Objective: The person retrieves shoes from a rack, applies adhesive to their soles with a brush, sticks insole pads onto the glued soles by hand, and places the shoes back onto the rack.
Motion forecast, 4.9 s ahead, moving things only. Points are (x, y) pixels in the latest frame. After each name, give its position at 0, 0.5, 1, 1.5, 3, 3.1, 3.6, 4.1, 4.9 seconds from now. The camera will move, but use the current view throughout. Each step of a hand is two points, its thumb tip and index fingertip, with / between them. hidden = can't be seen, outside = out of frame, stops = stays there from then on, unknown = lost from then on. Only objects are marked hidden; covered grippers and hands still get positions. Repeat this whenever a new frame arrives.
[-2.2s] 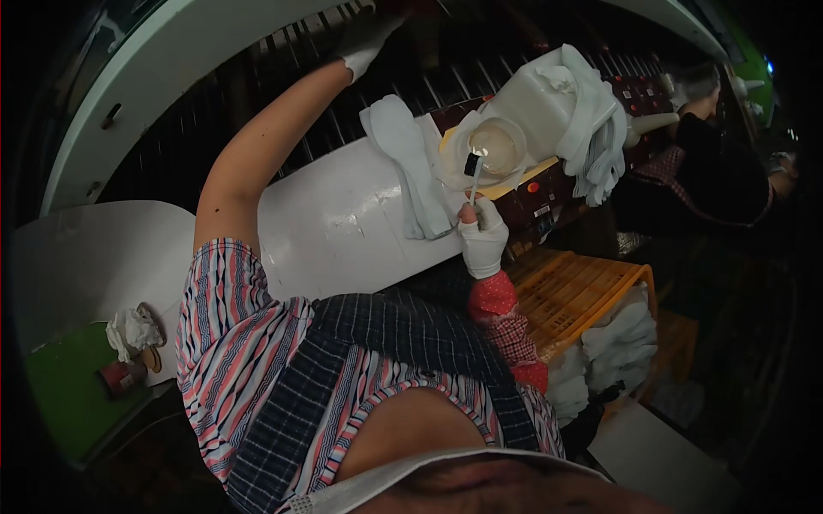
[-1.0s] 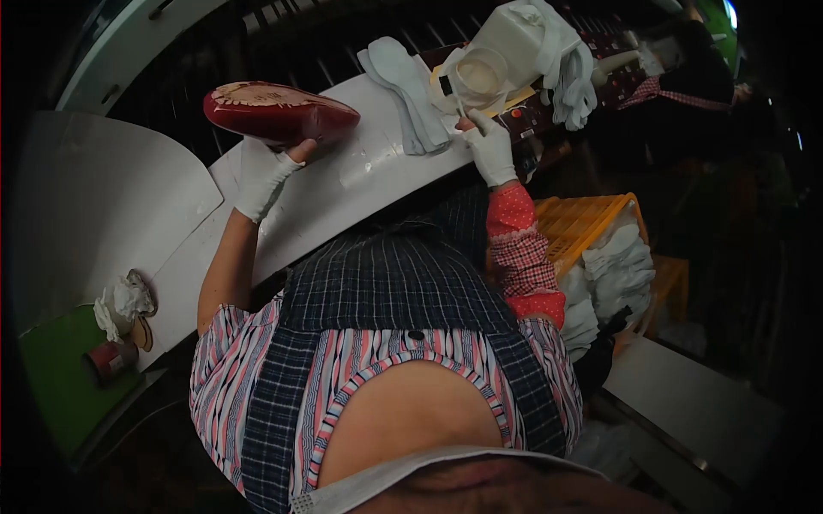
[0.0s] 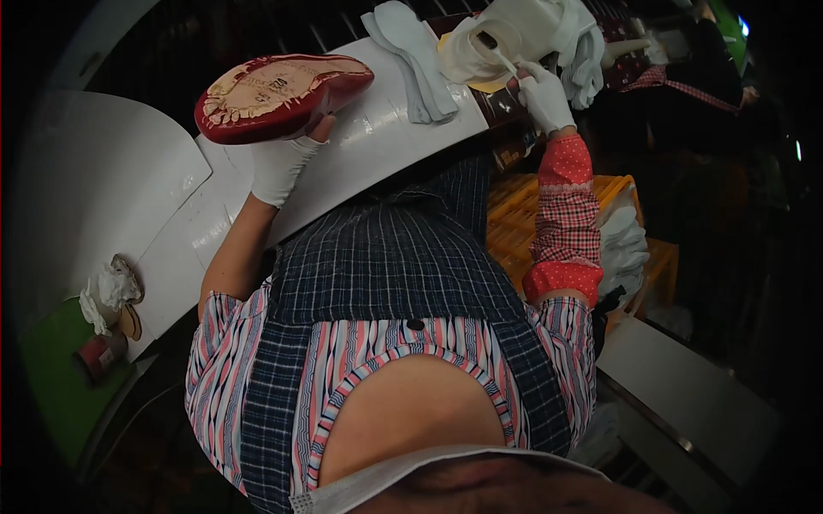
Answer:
small glue brush: (502, 57) (493, 60) (397, 104) (414, 70) (384, 130) (373, 108) (374, 38) (416, 42) (405, 129)
glossy red shoe: (280, 98) (358, 127) (372, 136) (379, 139) (360, 108) (353, 97) (365, 96) (366, 102) (357, 115)
left hand: (332, 123)/(310, 92) (386, 140)/(336, 74) (380, 138)/(347, 84) (380, 131)/(360, 84) (378, 142)/(351, 68) (379, 142)/(354, 69) (367, 166)/(379, 96) (324, 59)/(364, 67) (312, 58)/(350, 63)
right hand: (521, 76)/(512, 67) (497, 80)/(503, 75) (420, 130)/(411, 124) (429, 88)/(425, 87) (411, 156)/(401, 131) (402, 138)/(392, 109) (409, 73)/(398, 43) (444, 73)/(433, 57) (439, 147)/(425, 137)

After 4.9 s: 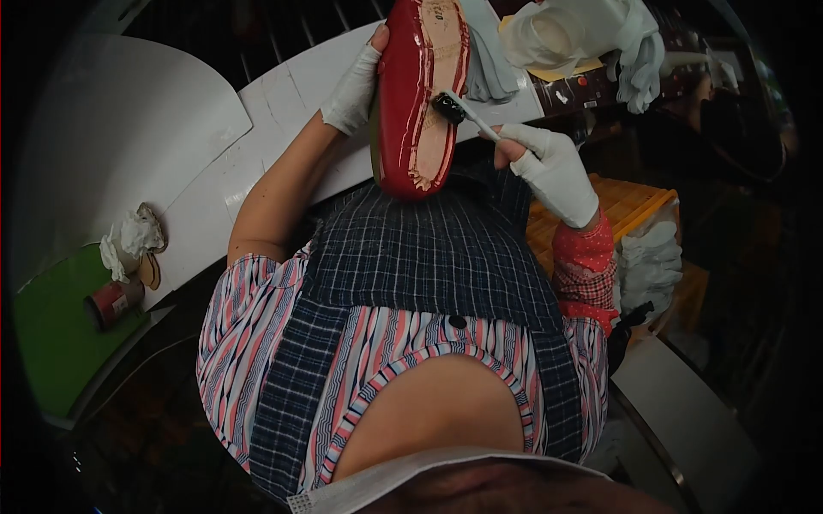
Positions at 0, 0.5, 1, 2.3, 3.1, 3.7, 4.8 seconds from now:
small glue brush: (471, 117) (492, 42) (505, 23) (454, 139) (416, 157) outside (559, 74)
glossy red shoe: (419, 93) (441, 107) (440, 113) (412, 122) (393, 167) (390, 65) (385, 54)
white insole pad: hidden hidden hidden hidden hidden (475, 38) (513, 54)
left hand: (379, 29)/(416, 38) (423, 40)/(444, 54) (422, 46)/(442, 57) (376, 66)/(412, 76) (405, 121)/(453, 150) (348, 14)/(416, 27) (333, 10)/(402, 13)
right hand: (503, 142)/(489, 127) (518, 79)/(514, 61) (527, 53)/(527, 36) (488, 168)/(474, 147) (454, 162)/(435, 145) (493, 20)/(495, 18) (540, 86)/(538, 74)

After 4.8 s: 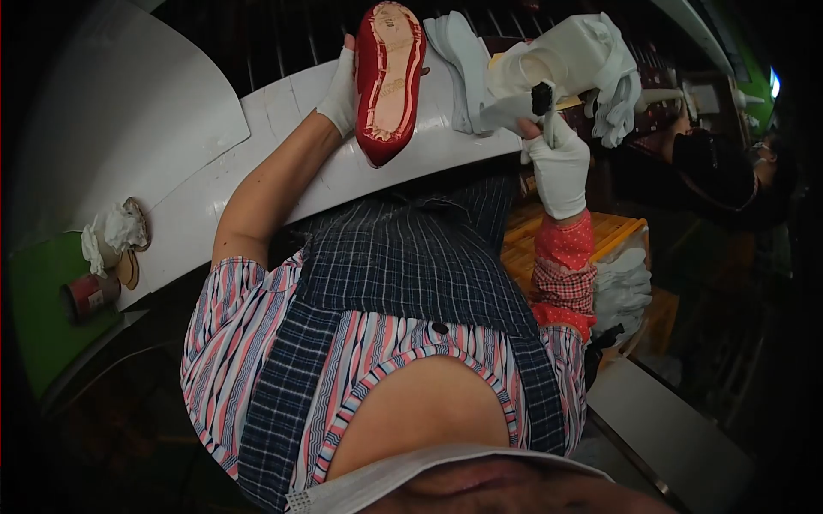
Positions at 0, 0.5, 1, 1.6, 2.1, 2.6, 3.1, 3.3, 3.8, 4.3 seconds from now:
small glue brush: (545, 113) (564, 82) (525, 71) (532, 68) (474, 85) (464, 80) (517, 87) (522, 87) (521, 88) (512, 85)
glossy red shoe: (387, 82) (426, 84) (438, 121) (443, 127) (422, 111) (411, 105) outside outside outside outside
white insole pad: (505, 93) (467, 122) (456, 124) (457, 121) (433, 100) (426, 94) outside hidden hidden hidden
left hand: (346, 34)/(407, 44) (381, 29)/(441, 38) (412, 57)/(451, 76) (421, 66)/(455, 87) (373, 49)/(445, 66) (398, 45)/(438, 66) outside outside outside outside
right hand: (527, 123)/(526, 112) (510, 96)/(508, 86) (494, 71)/(493, 64) (493, 69)/(507, 58) (451, 126)/(463, 99) (462, 123)/(472, 99) (515, 105)/(510, 98) (521, 106)/(516, 98) (517, 108)/(512, 103) (506, 106)/(504, 98)

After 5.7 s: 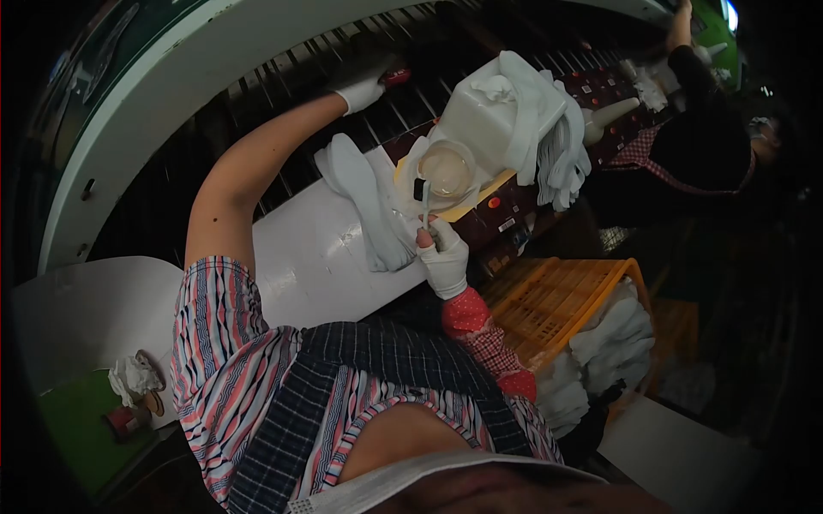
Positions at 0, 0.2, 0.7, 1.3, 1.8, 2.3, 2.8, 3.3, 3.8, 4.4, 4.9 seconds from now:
small glue brush: (424, 204) (423, 204) (427, 201) (430, 196) (432, 206) (461, 195) (457, 196) (454, 197) (378, 255) (396, 223) (387, 243)
glossy red shoe: hidden hidden (354, 49) (340, 125) (287, 241) (293, 246) (298, 249) (342, 270) (362, 279) (370, 280) (372, 275)
left hand: (381, 85)/(395, 62) (377, 75)/(376, 64) (383, 33)/(387, 41) (296, 107)/(316, 104) (314, 269)/(295, 235) (326, 274)/(304, 243) (336, 271)/(316, 249) (370, 277)/(339, 234) (372, 280)/(344, 242) (378, 286)/(352, 243) (378, 277)/(354, 236)
right hand: (418, 233)/(424, 218) (419, 232)/(425, 218) (420, 230)/(425, 217) (424, 222)/(425, 212) (440, 226)/(439, 219) (477, 202)/(474, 195) (473, 211)/(467, 202) (461, 211)/(462, 204) (397, 273)/(393, 268) (406, 235)/(404, 229) (402, 263)/(399, 252)

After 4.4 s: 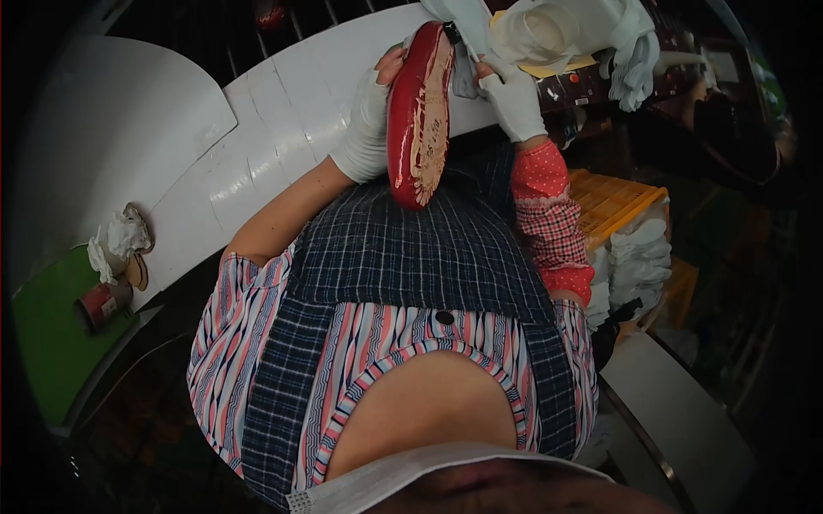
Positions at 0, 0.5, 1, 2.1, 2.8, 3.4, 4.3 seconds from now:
small glue brush: (468, 49) (456, 70) (450, 118) (430, 26) (452, 39) (456, 63) (481, 17)
glossy red shoe: (419, 114) (422, 107) (419, 104) (405, 60) (406, 70) (402, 80) (426, 97)
left hand: (427, 124)/(404, 58) (430, 113)/(407, 50) (426, 114)/(404, 41) (418, 146)/(426, 61) (373, 49)/(412, 48) (359, 17)/(403, 28) (409, 33)/(426, 43)
right hand: (479, 68)/(476, 60) (473, 103)/(470, 86) (470, 153)/(466, 129) (463, 75)/(456, 37) (490, 71)/(478, 55) (487, 97)/(480, 77) (507, 57)/(504, 39)

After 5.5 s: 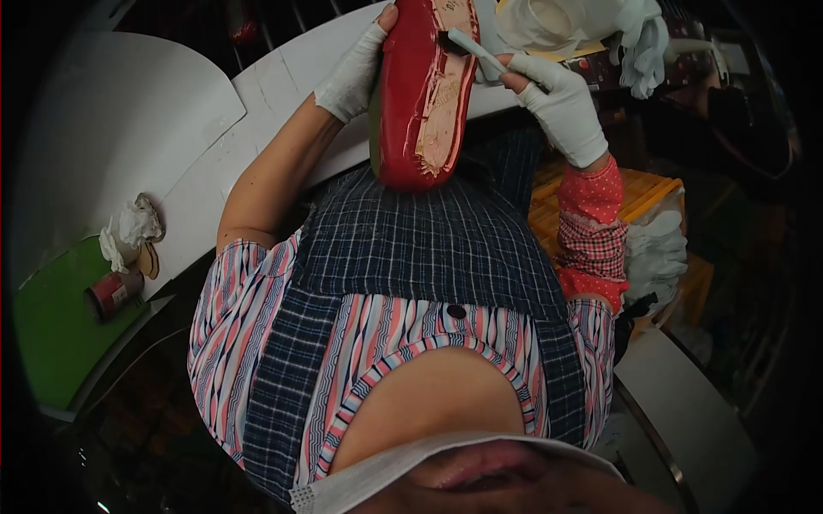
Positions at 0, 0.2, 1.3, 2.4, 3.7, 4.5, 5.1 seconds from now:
small glue brush: (473, 50) (462, 67) (427, 130) (460, 112) outside (556, 28) (615, 17)
glossy red shoe: (424, 87) (419, 84) (416, 128) (403, 130) (392, 33) hidden hidden
white insole pad: hidden hidden hidden hidden (502, 10) (502, 43) (492, 66)
left hand: (382, 19)/(433, 24) (383, 20)/(426, 27) (405, 63)/(449, 90) (415, 71)/(474, 105) outside unknown
right hand: (507, 79)/(496, 58) (497, 97)/(487, 77) (479, 149)/(460, 119) (501, 111)/(484, 94) outside (522, 59)/(522, 49) (538, 46)/(542, 15)

